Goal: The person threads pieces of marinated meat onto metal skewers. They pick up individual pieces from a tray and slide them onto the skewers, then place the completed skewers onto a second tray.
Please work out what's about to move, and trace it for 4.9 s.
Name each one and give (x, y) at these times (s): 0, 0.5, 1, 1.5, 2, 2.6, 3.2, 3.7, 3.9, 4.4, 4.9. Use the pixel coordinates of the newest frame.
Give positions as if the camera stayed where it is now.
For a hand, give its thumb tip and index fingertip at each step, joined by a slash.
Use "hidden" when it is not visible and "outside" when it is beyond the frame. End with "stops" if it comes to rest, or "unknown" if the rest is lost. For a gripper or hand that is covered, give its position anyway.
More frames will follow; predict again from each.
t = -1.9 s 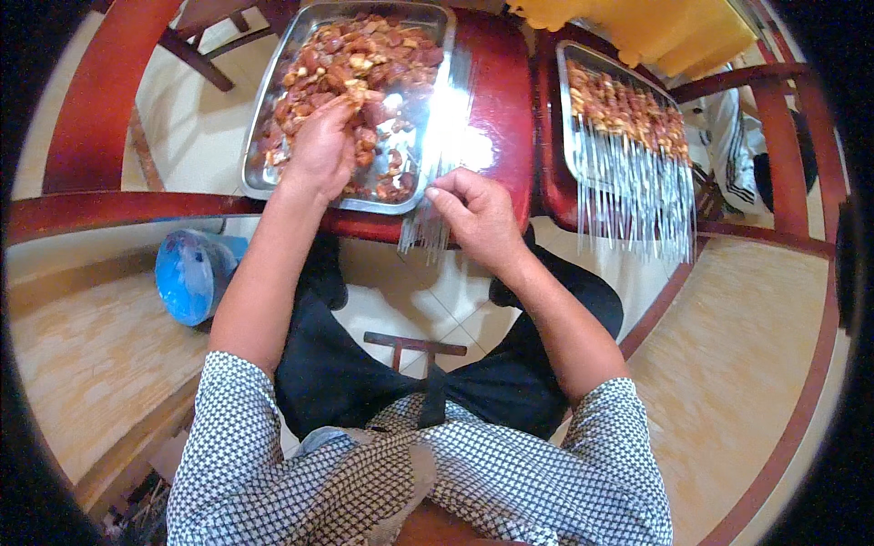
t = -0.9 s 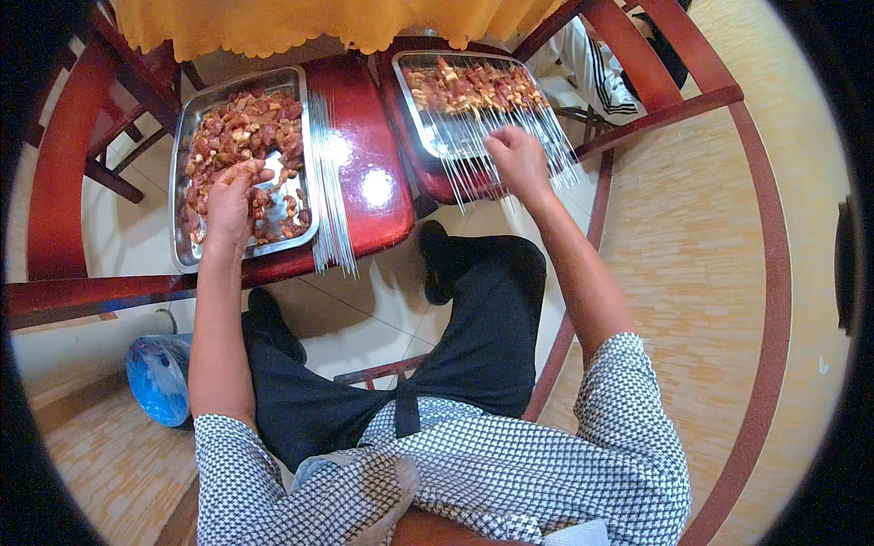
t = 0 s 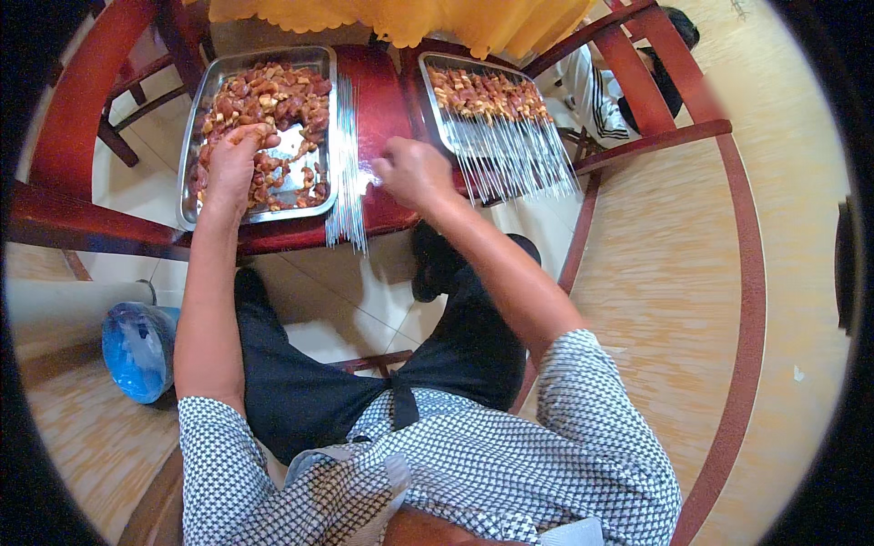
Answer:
thin metal skewer: hidden hidden (388, 187) (437, 182) (512, 188) (412, 230) (415, 298) (364, 285) (323, 299) (313, 306) hidden
pale fatty meat piece: hidden hidden hidden hidden hidden hidden (277, 131) (283, 144) (298, 164) (337, 196) (246, 166)
left hand: (259, 128)/(272, 129) (263, 129)/(273, 131) (267, 128)/(277, 133) (257, 129)/(268, 124) (264, 122)/(273, 123) (269, 127)/(276, 127) (279, 127)/(284, 131) (279, 137)/(285, 138) (298, 161)/(303, 162) (338, 194)/(339, 196) (243, 164)/(243, 166)
right hand: (380, 162)/(393, 161) (359, 159)/(365, 168) (373, 156)/(369, 157) (417, 131)/(403, 125) (510, 169)/(502, 133) (433, 265)/(420, 241) (433, 324)/(428, 318) (376, 299)/(378, 296) (338, 308)/(339, 303) (309, 305)/(308, 297) (342, 251)/(331, 233)

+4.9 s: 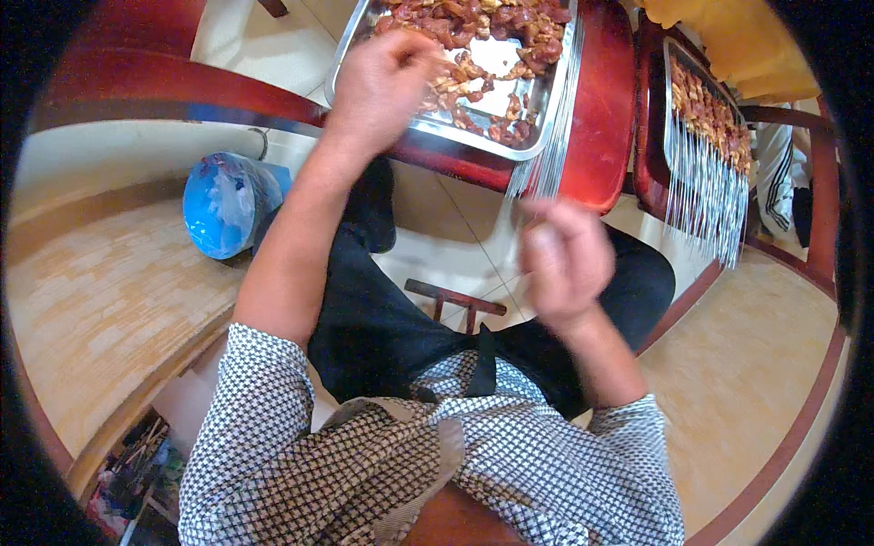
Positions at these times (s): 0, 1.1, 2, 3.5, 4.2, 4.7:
thin metal skewer: hidden (608, 101) (532, 136) (503, 133) (503, 131) (507, 120)
pale fatty meat piece: (437, 60) hidden (433, 23) (437, 20) (449, 23) (467, 35)
left hand: (435, 56)/(432, 58) (434, 85)/(431, 71) (424, 16)/(435, 16) (432, 11)/(449, 14) (444, 21)/(462, 19) (467, 29)/(483, 29)
right hand: (532, 229)/(530, 203) (606, 96)/(592, 86) (543, 146)/(537, 145) (510, 146)/(509, 149) (512, 138)/(506, 148) (515, 128)/(509, 136)

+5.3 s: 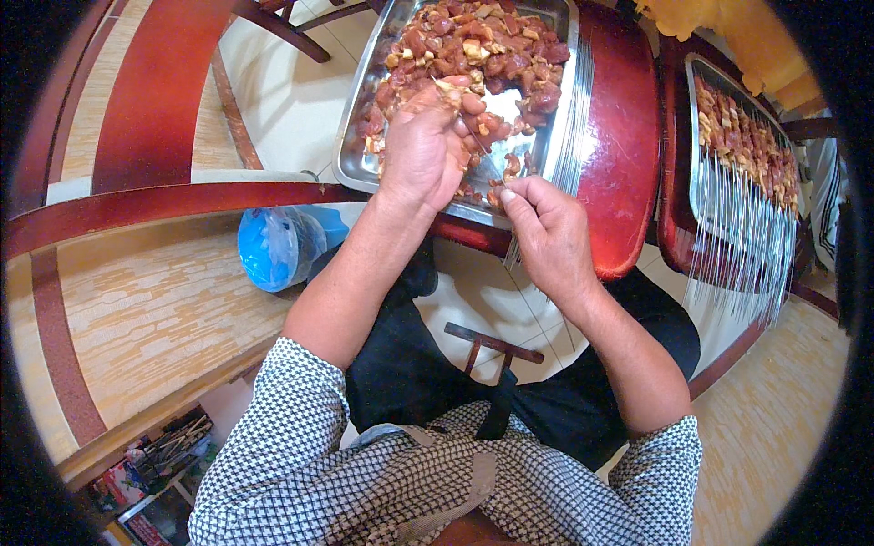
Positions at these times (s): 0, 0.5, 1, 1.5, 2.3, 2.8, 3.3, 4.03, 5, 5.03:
thin metal skewer: (501, 187) (505, 196) (509, 202) (511, 201) (525, 177) (531, 180) (535, 187) (532, 200) stops
pale fatty meat piece: (449, 96) (444, 91) (444, 90) (451, 90) (488, 97) (489, 96) (489, 109) (470, 115) stops
left hand: (447, 94)/(466, 79) (443, 91)/(458, 79) (447, 92)/(457, 80) (452, 87)/(465, 84) (453, 95)/(488, 96) (460, 89)/(513, 91) (463, 87)/(491, 75) (435, 79)/(442, 65) stops
right hand: (511, 193)/(509, 198) (512, 203)/(510, 210) (513, 210)/(509, 219) (516, 210)/(510, 219) (527, 184)/(516, 192) (538, 187)/(523, 196) (542, 194)/(525, 204) (541, 205)/(528, 215) stops

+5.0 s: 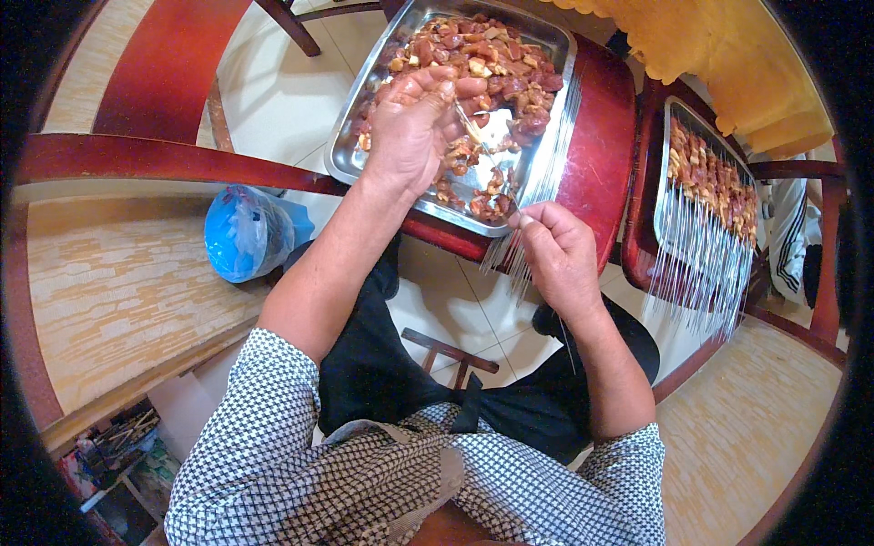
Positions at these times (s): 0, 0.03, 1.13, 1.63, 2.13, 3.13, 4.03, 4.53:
thin metal skewer: (519, 213) (518, 213) (502, 214) (501, 213) (492, 210) (543, 195) (566, 193) (543, 193)
pale fatty meat piece: (470, 128) (471, 128) (467, 132) (460, 134) (458, 132) (520, 115) (541, 118) (515, 120)
left hand: (446, 86)/(452, 75) (447, 87)/(454, 75) (449, 90)/(467, 83) (447, 93)/(468, 92) (441, 93)/(457, 90) (412, 73)/(427, 87) (417, 112)/(415, 104) (395, 121)/(405, 106)
right hand: (526, 221)/(515, 226) (525, 221)/(514, 226) (510, 225)/(503, 224) (510, 222)/(503, 222) (497, 221)/(492, 220) (553, 200)/(534, 203) (571, 201)/(552, 204) (551, 201)/(532, 206)

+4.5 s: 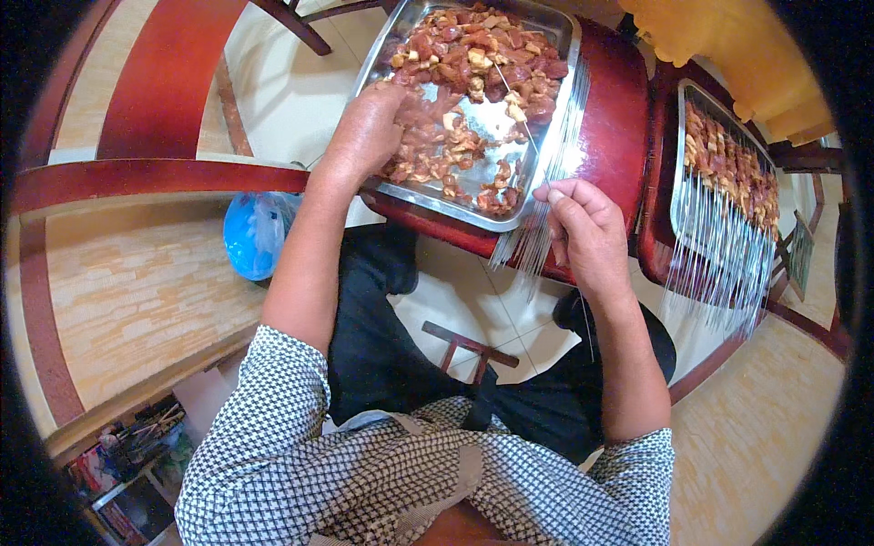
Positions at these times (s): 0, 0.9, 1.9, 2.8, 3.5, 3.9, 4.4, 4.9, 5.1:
thin metal skewer: (549, 186) (524, 204) (512, 214) (505, 213) stops
pale fatty meat piece: (516, 111) (480, 131) (468, 147) stops
reddish marinated meat piece: (407, 98) (426, 79) (426, 88) (441, 95) (443, 96) (443, 97) (446, 99) (452, 103) (453, 104)
left hand: (398, 117)/(407, 101) (420, 75)/(443, 66) (429, 79)/(449, 84) (444, 88)/(464, 94) (441, 90)/(464, 89) (438, 91)/(461, 89) (445, 95)/(466, 92) (454, 99)/(475, 98) (455, 100)/(475, 101)
right hand: (557, 194)/(538, 199) (532, 211)/(518, 217) (521, 225)/(512, 226) (514, 224)/(507, 226) (512, 218)/(505, 218) stops

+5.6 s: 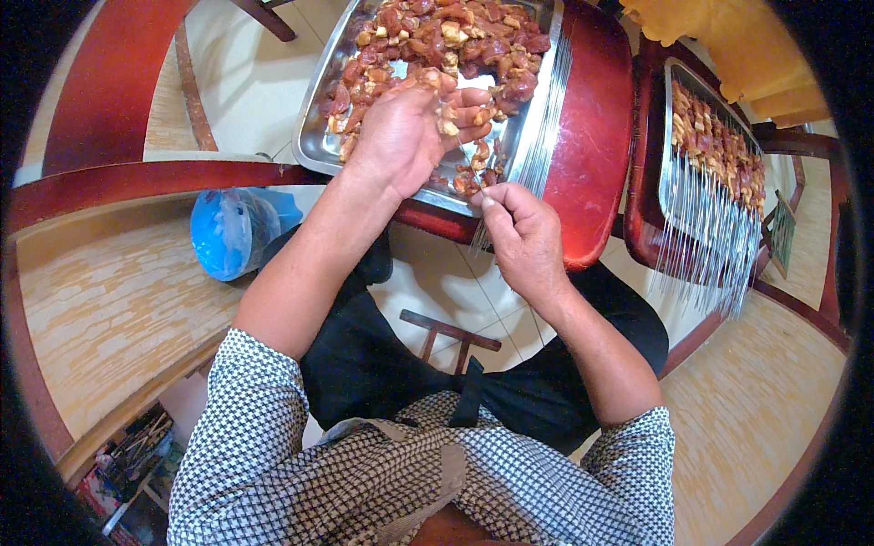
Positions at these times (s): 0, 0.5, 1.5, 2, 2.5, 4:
left hand: (430, 79)/(453, 84) (422, 74)/(447, 82) (443, 87)/(464, 94) (413, 74)/(450, 78) (405, 64)/(435, 63) (418, 68)/(444, 75)

